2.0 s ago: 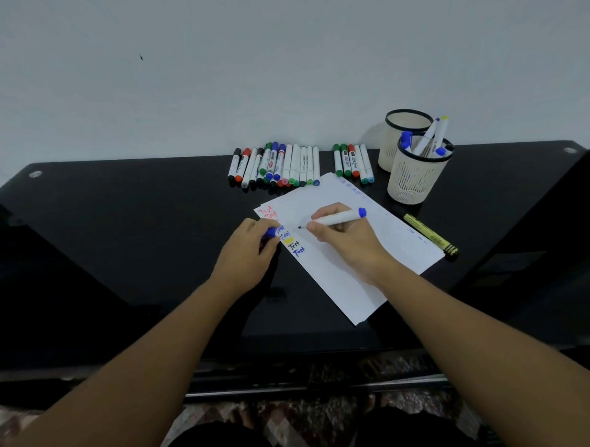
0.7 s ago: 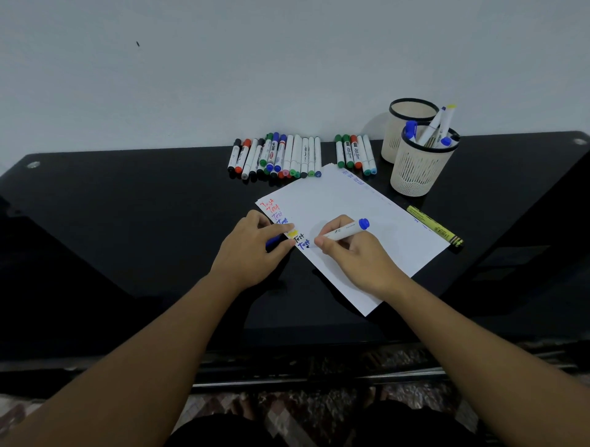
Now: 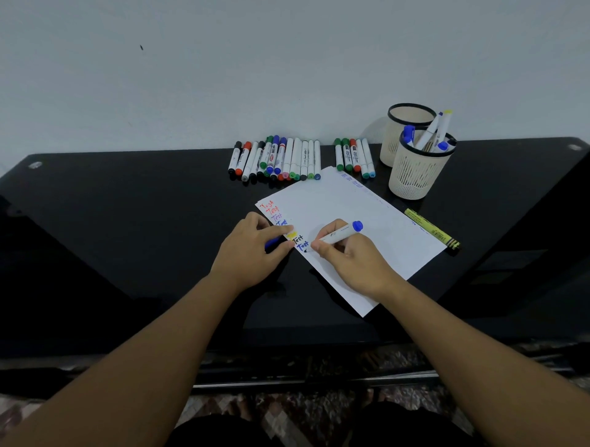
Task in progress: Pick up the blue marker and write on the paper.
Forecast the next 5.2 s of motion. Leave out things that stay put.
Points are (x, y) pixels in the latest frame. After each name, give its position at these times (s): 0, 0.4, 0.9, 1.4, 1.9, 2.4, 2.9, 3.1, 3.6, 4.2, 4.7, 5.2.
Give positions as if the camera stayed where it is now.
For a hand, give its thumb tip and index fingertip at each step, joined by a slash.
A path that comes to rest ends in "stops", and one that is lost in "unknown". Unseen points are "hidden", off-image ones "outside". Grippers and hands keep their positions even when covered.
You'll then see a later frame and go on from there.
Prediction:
white whiteboard marker with blue end: (337, 235) (337, 234) (343, 232) (339, 234) (340, 234) (342, 232) (351, 230) (343, 221) (341, 209) (323, 228) (320, 231) (314, 229)
blue marker cap: (273, 242) (273, 243) (273, 242) (273, 242) (272, 242) (272, 242) (269, 242) (268, 241) (253, 231) (269, 224) (278, 224) (292, 222)
left hand: (289, 241)/(289, 223) (289, 240)/(289, 222) (289, 240)/(289, 222) (289, 240)/(289, 222) (289, 240)/(288, 222) (289, 240)/(289, 222) (289, 241)/(280, 205) (273, 246)/(270, 234) (255, 237)/(258, 228) (276, 234)/(278, 217) (283, 234)/(287, 217) (284, 220)/(284, 193)
right hand: (314, 239)/(315, 243) (315, 239)/(318, 242) (319, 237)/(323, 241) (317, 239)/(322, 243) (320, 238)/(325, 243) (320, 235)/(325, 240) (331, 226)/(325, 226) (335, 243)/(329, 202) (336, 213)/(326, 204) (318, 232)/(306, 216) (313, 233)/(303, 220) (305, 227)/(301, 221)

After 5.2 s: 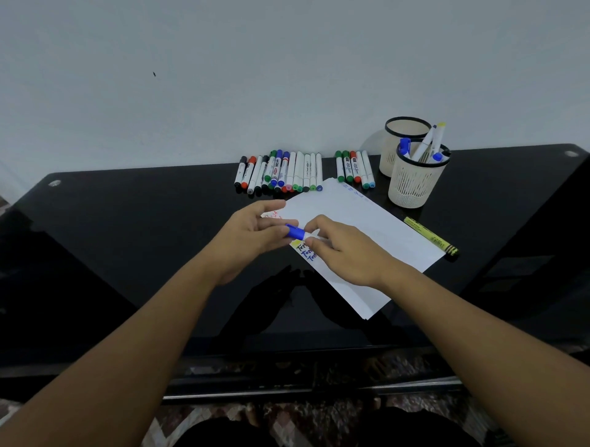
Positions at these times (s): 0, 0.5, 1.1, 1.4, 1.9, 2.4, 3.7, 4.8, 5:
white whiteboard marker with blue end: (316, 239) (317, 236) (327, 232) (327, 223) (342, 212) (418, 102) (426, 153) (440, 158) (440, 158)
blue marker cap: (295, 232) (298, 231) (315, 226) (319, 216) (333, 202) hidden hidden hidden hidden
left hand: (287, 231)/(287, 205) (289, 231)/(291, 232) (287, 230)/(292, 226) (293, 238)/(296, 238) (301, 238)/(293, 219) (305, 246)/(293, 224) stops
right hand: (308, 237)/(304, 231) (303, 235)/(302, 231) (312, 227)/(316, 230) (322, 219)/(312, 191) (336, 212)/(332, 180) (416, 123)/(418, 114) (421, 145)/(414, 153) (316, 192)/(316, 183) (318, 193)/(322, 189)

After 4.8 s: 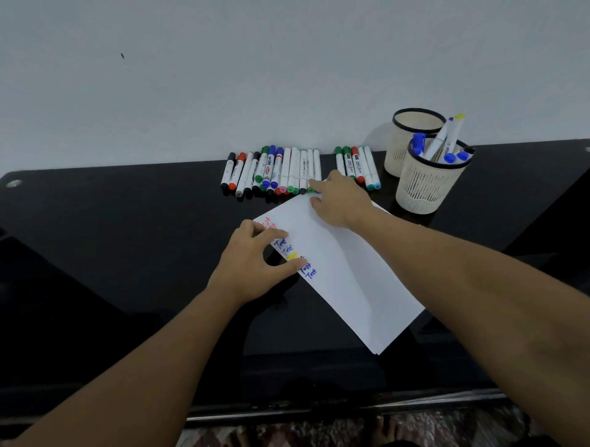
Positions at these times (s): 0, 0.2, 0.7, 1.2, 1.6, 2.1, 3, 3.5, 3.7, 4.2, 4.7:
white art marker with dark blue ends: (317, 167) (322, 171) (328, 185) (333, 212) (312, 239) (307, 238) (317, 231) (327, 264) (335, 225) (356, 248) (364, 263)
white cap of blue art marker: hidden hidden hidden (306, 202) (281, 237) (283, 238) (288, 235) (254, 249) (256, 249) (262, 249) (263, 249)
left hand: (302, 260)/(287, 233) (302, 260)/(287, 233) (302, 260)/(288, 234) (291, 243)/(276, 212) (280, 241)/(283, 230) (283, 249)/(283, 226) (277, 243)/(278, 232) (253, 256)/(254, 236) (255, 257)/(254, 234) (278, 262)/(283, 245) (279, 264)/(280, 245)
right hand: (314, 195)/(314, 183) (317, 196)/(321, 191) (334, 200)/(338, 186) (344, 218)/(347, 218) (324, 241)/(322, 234) (305, 240)/(310, 239) (315, 234)/(310, 217) (335, 258)/(322, 236) (330, 231)/(327, 228) (329, 254)/(318, 250) (329, 268)/(332, 274)

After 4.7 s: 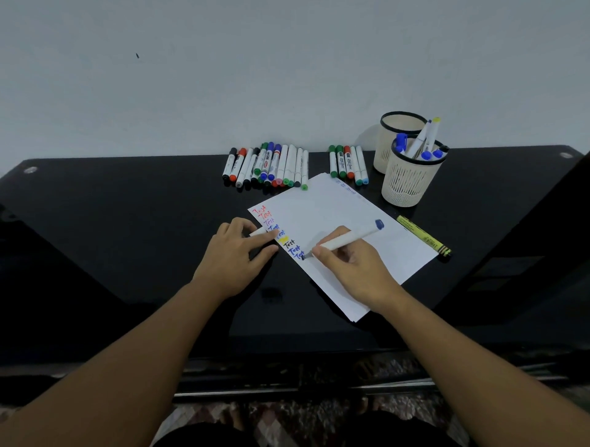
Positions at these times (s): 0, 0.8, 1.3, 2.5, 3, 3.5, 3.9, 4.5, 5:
right hand: (315, 247)/(317, 252) (314, 248)/(313, 251) (313, 250)/(312, 253) (314, 251)/(313, 253) (319, 248)/(317, 251) (320, 248)/(319, 250) (321, 247)/(320, 251) (327, 237)/(326, 239) (314, 251)/(313, 253)

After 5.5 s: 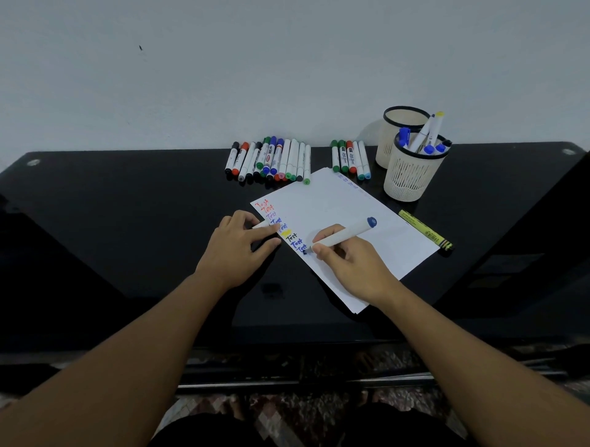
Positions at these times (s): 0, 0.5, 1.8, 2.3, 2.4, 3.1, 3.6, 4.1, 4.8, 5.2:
white art marker with dark blue ends: (341, 236) (344, 234) (345, 227) (336, 227) (336, 220) (330, 233) (324, 240) (321, 231) (423, 197) (424, 218)
white cap of blue art marker: (260, 225) (260, 225) (265, 227) (270, 229) (271, 226) (288, 226) (301, 238) (352, 214) (411, 187) (414, 212)
white paper with test writing: (343, 238) (343, 238) (341, 238) (332, 238) stops
left hand: (275, 237)/(275, 224) (274, 237)/(275, 224) (267, 230)/(272, 223) (272, 234)/(276, 224) (273, 232)/(277, 220) (288, 235)/(293, 224) (302, 243)/(306, 240) (299, 253)/(286, 197) (301, 249)/(295, 230) (301, 250)/(297, 229)
right hand: (317, 243)/(315, 245) (321, 242)/(319, 244) (334, 222)/(327, 208) (325, 220)/(326, 217) (323, 212)/(320, 211) (321, 235)/(311, 223) (322, 241)/(318, 236) (332, 233)/(306, 216) (414, 203)/(418, 194) (425, 210)/(423, 213)

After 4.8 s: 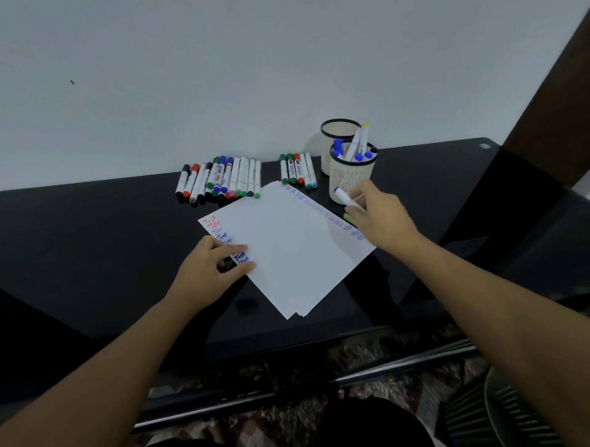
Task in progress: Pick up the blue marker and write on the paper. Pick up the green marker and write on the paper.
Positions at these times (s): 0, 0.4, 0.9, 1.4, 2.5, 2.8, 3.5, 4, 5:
white art marker with dark blue ends: (351, 202) (359, 219) (375, 234) stops
white cap of blue art marker: (341, 194) (351, 215) (345, 217) stops
white art marker with green ends: (257, 179) (257, 179) (257, 179) (257, 179) (254, 203) (267, 204) (268, 203) (287, 203) (273, 236)
left hand: (251, 263)/(246, 244) (252, 263)/(247, 243) (235, 240)/(224, 221) (235, 239)/(225, 223) (228, 231)/(216, 210) (233, 240)/(222, 220) (234, 239)/(222, 220) (233, 238)/(221, 216) (217, 251)/(220, 230)
right hand: (351, 207)/(354, 198) (363, 212)/(363, 214) (296, 211)/(290, 198) (257, 200)/(251, 190) (271, 208)/(270, 194) (280, 213)/(273, 202) (278, 182)/(277, 188) (266, 196)/(260, 197) (276, 239)/(272, 222)

